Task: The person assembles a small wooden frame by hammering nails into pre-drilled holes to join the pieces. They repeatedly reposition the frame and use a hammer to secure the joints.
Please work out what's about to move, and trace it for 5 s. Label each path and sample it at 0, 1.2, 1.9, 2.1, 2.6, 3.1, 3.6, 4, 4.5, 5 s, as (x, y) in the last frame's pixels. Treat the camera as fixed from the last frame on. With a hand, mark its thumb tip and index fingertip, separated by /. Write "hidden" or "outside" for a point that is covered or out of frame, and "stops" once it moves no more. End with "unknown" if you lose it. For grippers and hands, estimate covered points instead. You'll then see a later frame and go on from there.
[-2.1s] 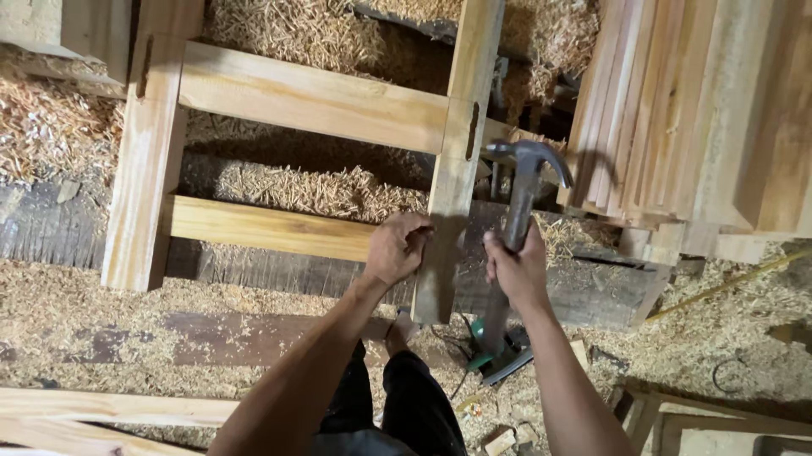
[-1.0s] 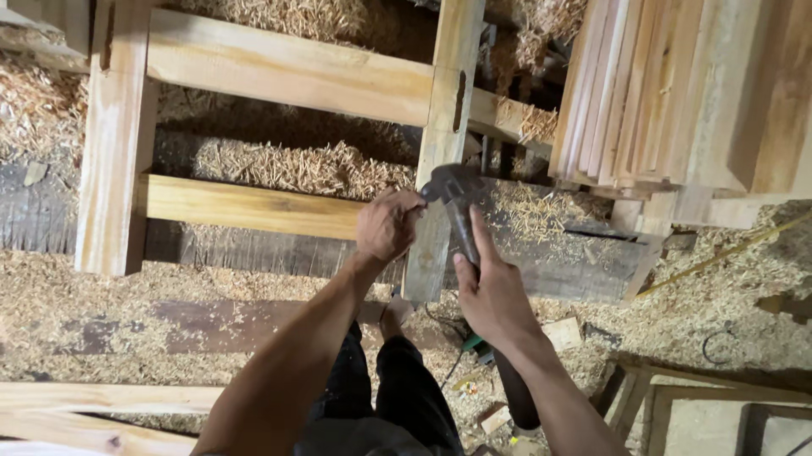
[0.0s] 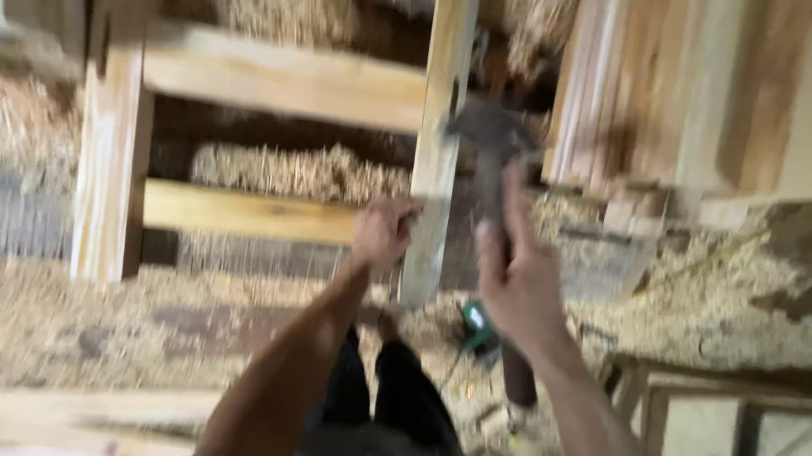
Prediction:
claw hammer: (497, 222) (487, 247) (534, 177) (468, 232) (463, 247) (690, 140) (652, 162) (548, 176) (534, 219) (460, 289)
left hand: (409, 213)/(420, 208) (444, 250)/(387, 202) (441, 252)/(388, 211) (449, 249)/(386, 204) (449, 247)/(392, 199) (446, 253)/(388, 206) (449, 250)/(384, 203) (445, 255)/(382, 200) (446, 252)/(385, 207) (441, 239)/(383, 194)
right hand: (481, 227)/(513, 175) (473, 253)/(493, 199) (495, 215)/(519, 155) (449, 224)/(465, 168) (449, 247)/(466, 192) (612, 235)/(674, 169) (480, 237)/(499, 176) (516, 221)/(552, 165) (500, 239)/(540, 192) (440, 267)/(448, 212)

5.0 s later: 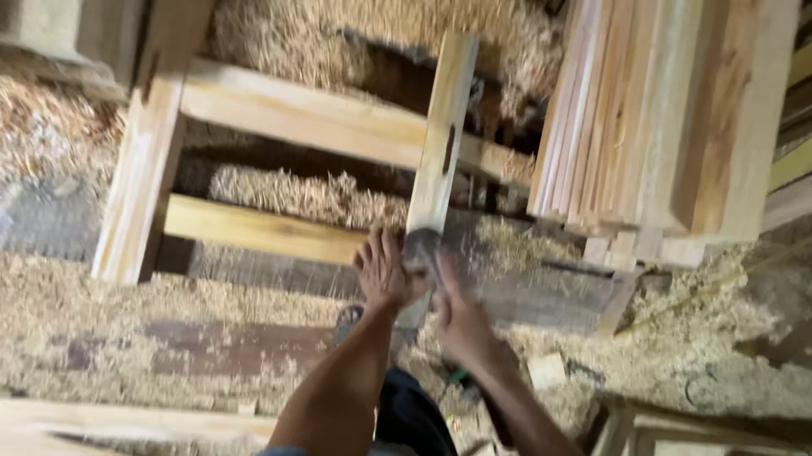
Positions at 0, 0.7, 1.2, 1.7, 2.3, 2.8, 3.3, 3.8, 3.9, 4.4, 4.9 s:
claw hammer: (450, 310) (469, 279) (450, 307) (521, 246) (485, 278) (455, 303) (409, 258) (315, 221) (296, 213) (228, 218) (218, 214)
left hand: (435, 265)/(384, 221) (446, 271)/(388, 222) (428, 270)/(387, 221) (425, 293)/(371, 225) (423, 293)/(373, 227) (424, 274)/(379, 226) (378, 229)/(371, 207) (288, 213)/(294, 194) (263, 221)/(263, 192) (153, 212)/(163, 213) (161, 199)/(172, 189)
right hand: (434, 289)/(443, 239) (460, 277)/(480, 235) (440, 300)/(456, 263) (507, 262)/(539, 213) (477, 270)/(503, 232) (437, 291)/(446, 287) (391, 270)/(403, 248) (290, 223)/(313, 214) (267, 211)/(293, 203) (197, 207)/(218, 213) (185, 204)/(207, 207)

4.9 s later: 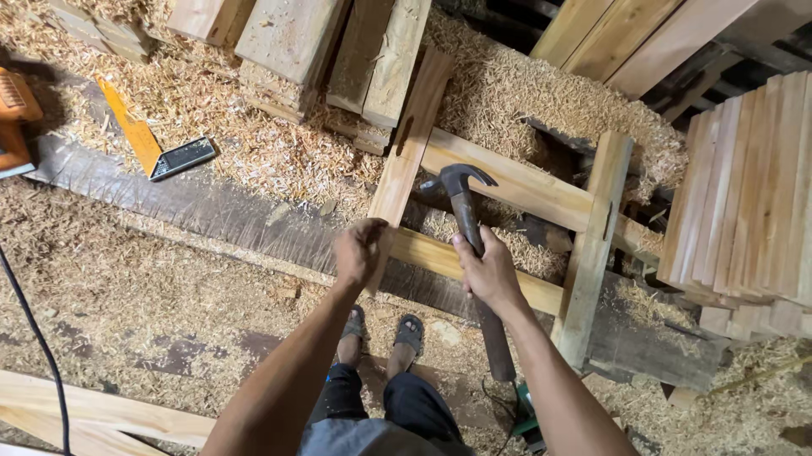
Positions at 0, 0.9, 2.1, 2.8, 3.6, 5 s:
claw hammer: (475, 251) (467, 256) (440, 255) (453, 220) (439, 261) (482, 194)
left hand: (377, 230)/(384, 223) (387, 226)/(391, 223) (389, 228)/(391, 222) (392, 226)/(391, 223) (392, 230)/(391, 225) (352, 243)/(319, 232)
right hand: (455, 240)/(458, 244) (455, 250)/(454, 256) (432, 238)/(442, 190) (452, 214)/(470, 175) (429, 241)/(436, 204) (474, 196)/(491, 168)

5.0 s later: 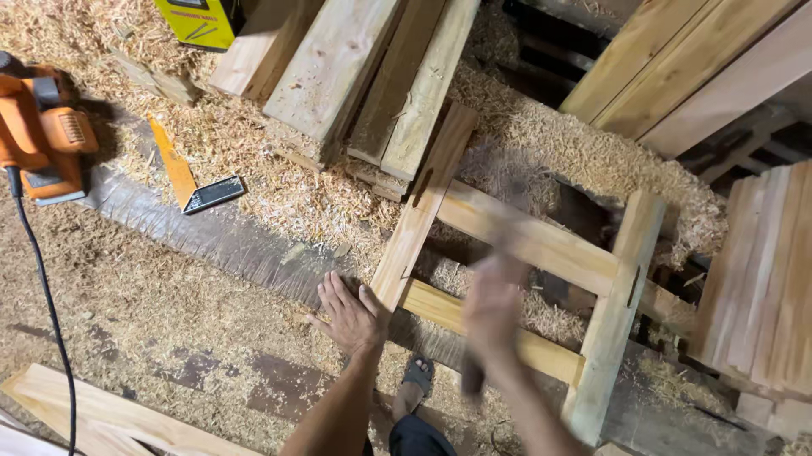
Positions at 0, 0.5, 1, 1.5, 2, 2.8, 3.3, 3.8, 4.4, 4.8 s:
claw hammer: (492, 260) (459, 291) (438, 314) (675, 202) (459, 289) (572, 225) (450, 317) (442, 338) (440, 338) (459, 308)
left hand: (362, 287)/(332, 272) (364, 287)/(338, 270) (382, 312)/(351, 267) (386, 307)/(355, 255) (386, 307)/(360, 259) (386, 319)/(375, 267) (384, 313)/(376, 266) (382, 305)/(378, 262) stops
right hand: (483, 262)/(503, 233) (452, 294)/(469, 254) (432, 303)/(441, 272) (604, 256)/(666, 207) (457, 279)/(476, 236) (546, 260)/(580, 226) (446, 302)/(458, 269) (427, 326)/(437, 293) (427, 328)/(439, 293) (451, 299)/(444, 292)

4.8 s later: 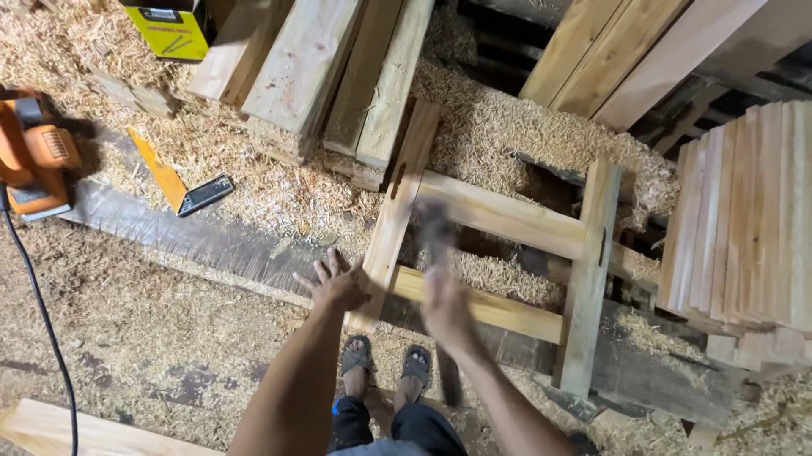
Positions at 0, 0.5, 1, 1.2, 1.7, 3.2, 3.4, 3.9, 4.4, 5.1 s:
claw hammer: (440, 281) (434, 288) (448, 320) (513, 343) (606, 405) (615, 394) (618, 368) (452, 251) (382, 212) (428, 244)
wooden frame with two crossbars: (501, 217) (501, 217) (501, 217) (501, 217) (501, 217) (490, 213) (491, 212) (497, 214) (468, 202) (501, 215)
left hand: (369, 293)/(363, 254) (372, 297)/(363, 256) (391, 298)/(374, 238) (429, 306)/(426, 256) (520, 343)/(536, 298) (415, 273)/(347, 247) (417, 281)/(348, 250) (424, 292)/(346, 282) (425, 290)/(352, 283) (417, 294)/(348, 279)
right hand: (432, 272)/(426, 268) (430, 271)/(444, 239) (443, 303)/(442, 291) (515, 324)/(514, 312) (619, 380)/(633, 366) (614, 363)/(605, 366) (622, 344)/(632, 324) (441, 252)/(427, 226) (367, 221)/(352, 227) (415, 253)/(413, 245)

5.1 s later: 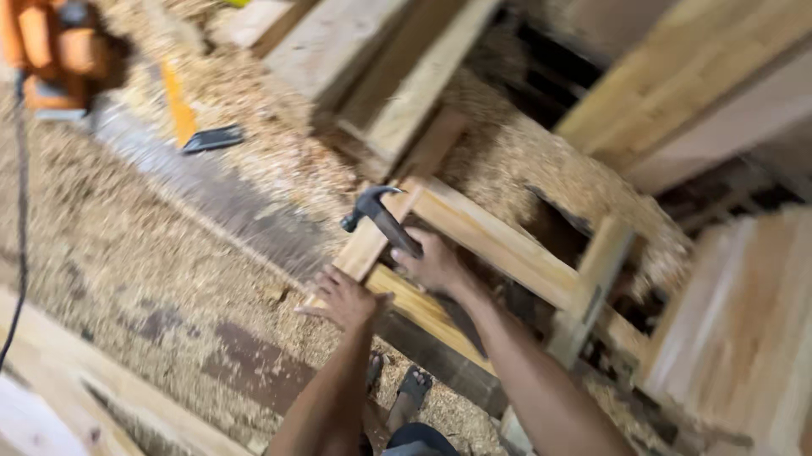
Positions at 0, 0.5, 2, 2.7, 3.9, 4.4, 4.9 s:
claw hammer: (412, 251) (545, 363) (600, 395) (585, 375) hidden hidden hidden
wooden frame with two crossbars: (497, 243) (490, 242) (473, 241) (475, 243) (506, 257) (558, 236) (523, 257)
left hand: (391, 298)/(327, 263) (476, 329)/(466, 287) (409, 227)/(346, 201) (385, 235)/(357, 212) (394, 237)/(384, 209) (389, 147)/(396, 160) (344, 155)/(358, 162)
right hand: (396, 255)/(397, 248) (542, 344)/(539, 337) (602, 367)/(595, 369) (585, 358)/(608, 360) (601, 341)/(592, 352) (702, 359)/(694, 350) (689, 375)/(672, 344)

